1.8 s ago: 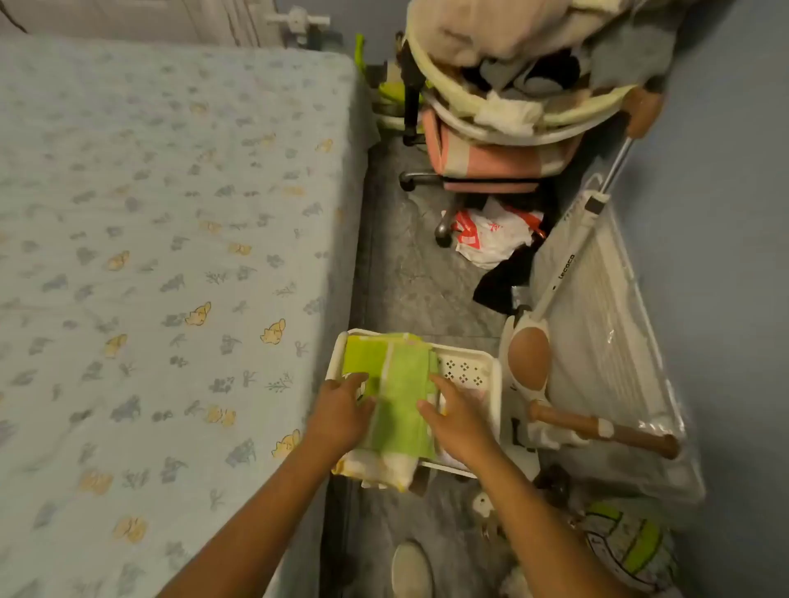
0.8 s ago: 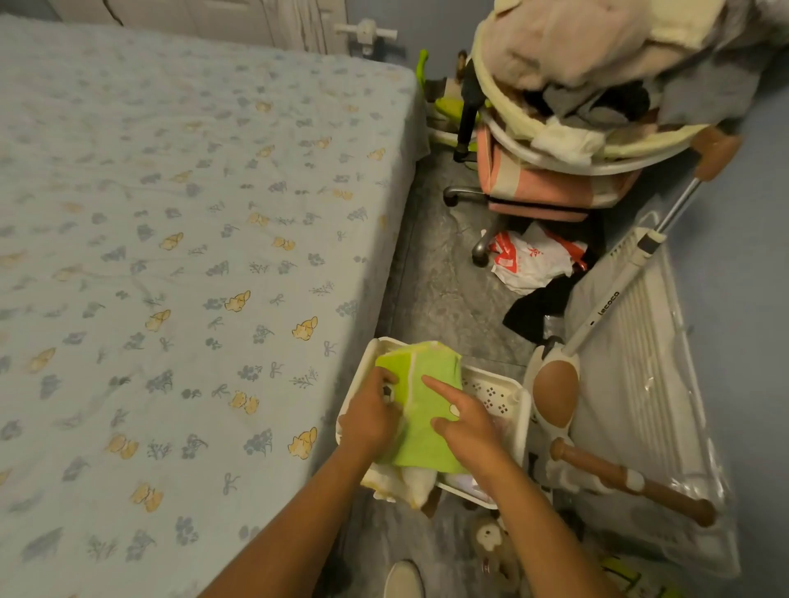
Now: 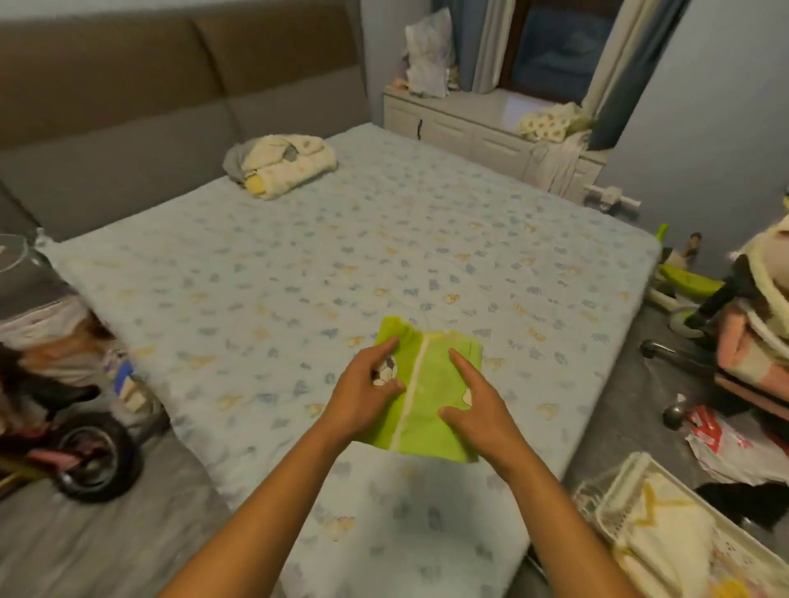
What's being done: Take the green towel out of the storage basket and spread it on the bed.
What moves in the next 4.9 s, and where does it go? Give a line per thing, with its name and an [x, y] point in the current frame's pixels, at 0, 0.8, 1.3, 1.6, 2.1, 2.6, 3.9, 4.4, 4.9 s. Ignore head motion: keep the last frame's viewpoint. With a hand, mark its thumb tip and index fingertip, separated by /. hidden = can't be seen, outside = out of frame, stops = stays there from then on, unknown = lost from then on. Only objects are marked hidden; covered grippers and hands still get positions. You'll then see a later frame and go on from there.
green and yellow towel: [422, 392] [250, 292] [261, 291] [275, 308] [288, 325] [293, 320] [268, 350] [272, 353] [277, 326]
left hand: [403, 384]/[396, 337] [240, 292]/[250, 262] [253, 291]/[267, 271] [264, 311]/[271, 295] [280, 313]/[283, 305] [302, 306]/[305, 301] [269, 328]/[279, 322] [267, 333]/[275, 327] [310, 287]/[309, 289]
right hand: [442, 411]/[450, 349] [258, 312]/[294, 278] [265, 311]/[298, 293] [297, 324]/[312, 303] [310, 339]/[332, 326] [320, 318]/[325, 317] [292, 350]/[303, 339] [294, 351]/[298, 345] [331, 309]/[333, 309]

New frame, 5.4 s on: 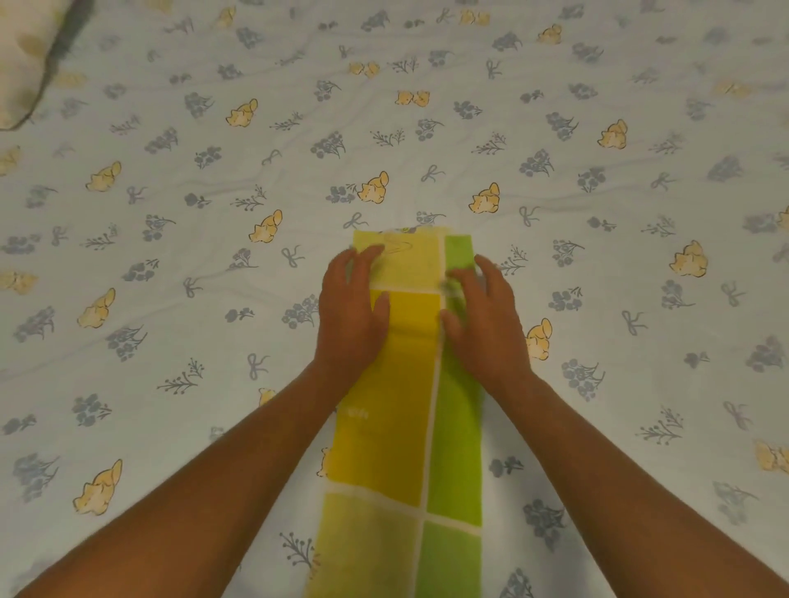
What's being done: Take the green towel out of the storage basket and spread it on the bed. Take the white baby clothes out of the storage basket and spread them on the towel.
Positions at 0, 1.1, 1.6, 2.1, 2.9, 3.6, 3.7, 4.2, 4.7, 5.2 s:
green and yellow towel: [404, 425] [408, 460] stops

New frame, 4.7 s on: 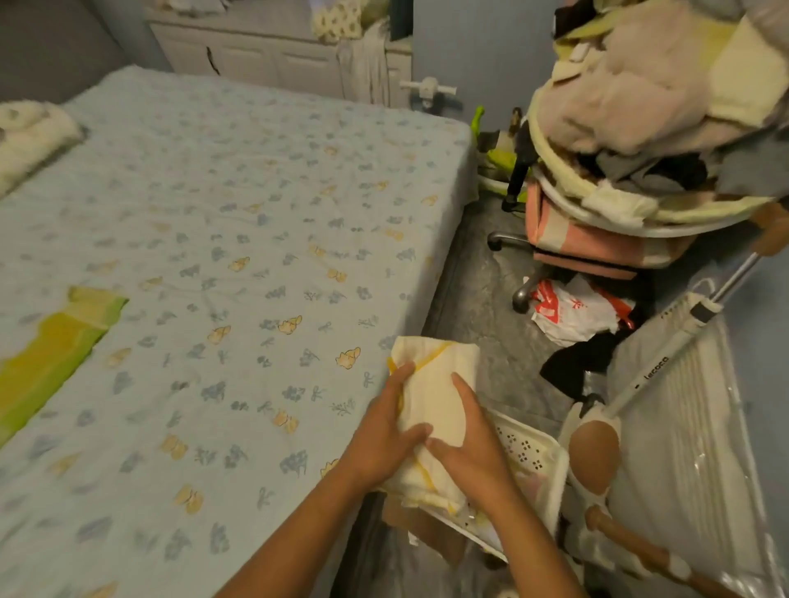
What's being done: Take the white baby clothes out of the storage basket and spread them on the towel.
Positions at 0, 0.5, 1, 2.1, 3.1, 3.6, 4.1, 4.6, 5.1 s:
white baby onesie with yellow trim: [432, 413] outside outside outside [58, 333] [41, 322] [43, 322] [39, 337] [28, 338]
left hand: [430, 419]/[410, 361] outside outside outside [64, 316]/[73, 297] [39, 285]/[40, 292] [23, 312]/[19, 316] outside [22, 341]/[24, 329]
right hand: [427, 435]/[454, 373] [7, 471]/[29, 356] outside outside [101, 313]/[117, 306] [111, 301]/[108, 305] [72, 321]/[74, 331] outside/[3, 390] [22, 328]/[48, 326]

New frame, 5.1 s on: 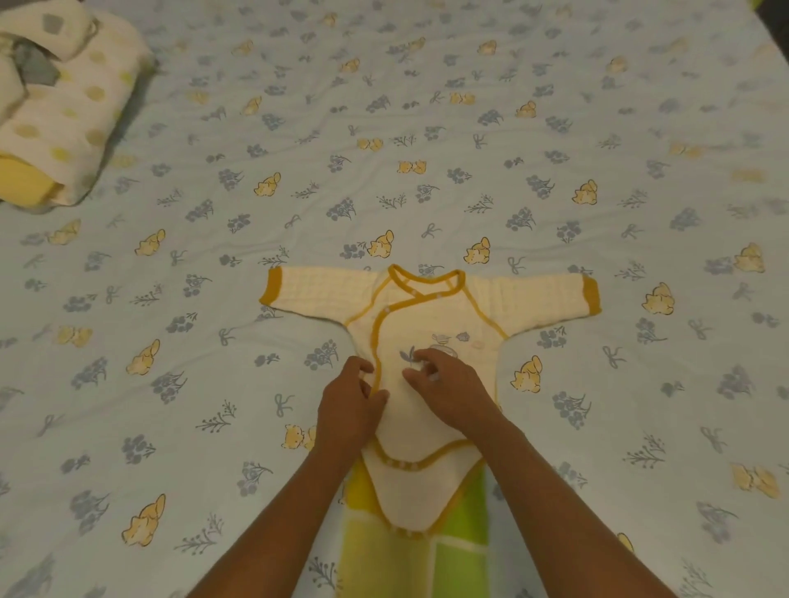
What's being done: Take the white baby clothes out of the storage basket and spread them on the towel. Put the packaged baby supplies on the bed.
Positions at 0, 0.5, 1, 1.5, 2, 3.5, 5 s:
white baby onesie with yellow trim: [422, 382] [417, 381] [417, 384] [417, 386] [394, 354] stops
left hand: [386, 390]/[374, 370] [413, 430]/[426, 395] [355, 353]/[356, 369] [337, 362]/[324, 334] [382, 368]/[363, 352] unknown
right hand: [404, 368]/[412, 355] [469, 359]/[484, 371] [527, 352]/[552, 292] [519, 382]/[523, 352] [588, 377]/[595, 364] unknown

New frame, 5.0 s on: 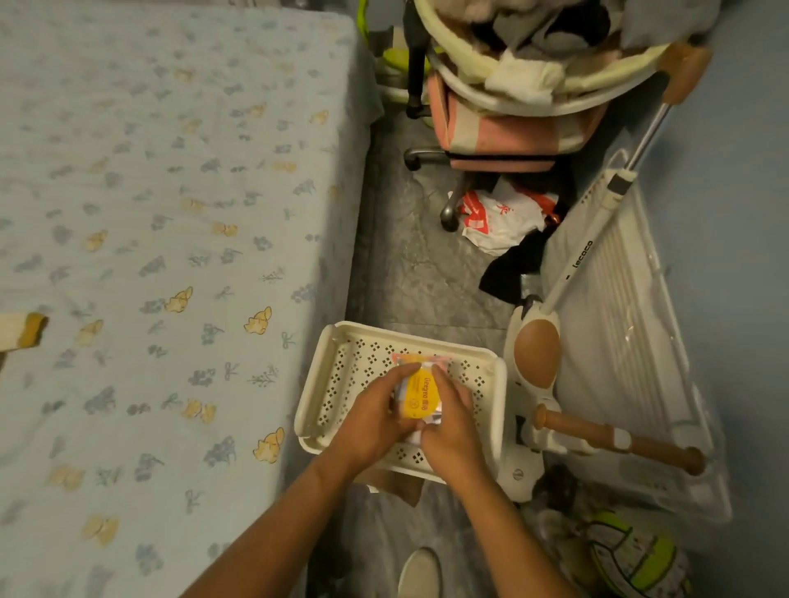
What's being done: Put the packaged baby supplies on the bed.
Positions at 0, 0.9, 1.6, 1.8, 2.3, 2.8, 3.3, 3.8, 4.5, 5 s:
small clear packet with yellow label: [419, 392] outside outside outside outside outside outside outside outside hidden
left hand: [426, 422]/[421, 370] outside outside outside outside outside outside outside outside unknown
right hand: [424, 426]/[433, 363] outside outside outside outside outside outside outside outside unknown

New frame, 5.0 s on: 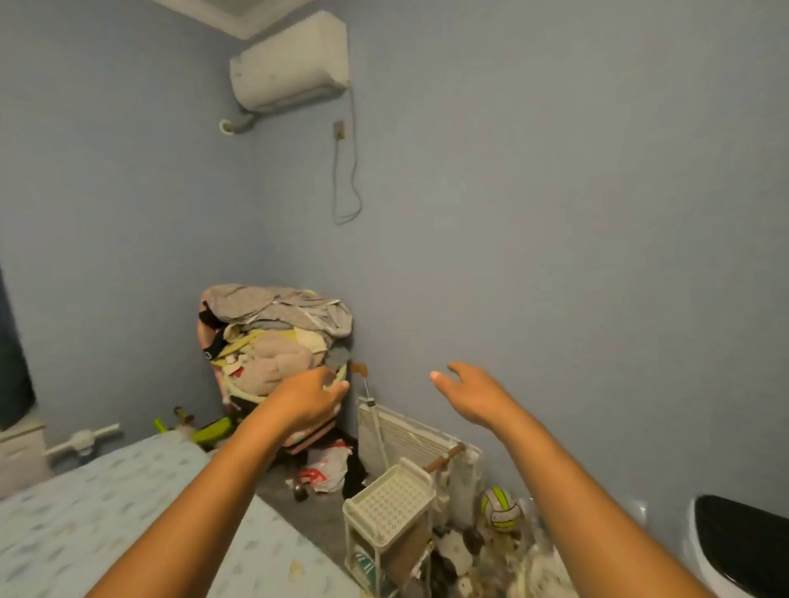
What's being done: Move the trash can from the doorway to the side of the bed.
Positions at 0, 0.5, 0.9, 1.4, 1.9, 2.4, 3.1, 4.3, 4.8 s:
left hand: [345, 383]/[336, 381] [648, 415]/[620, 402] outside outside outside outside outside outside outside
right hand: [431, 372]/[450, 363] [763, 447]/[778, 442] outside outside unknown

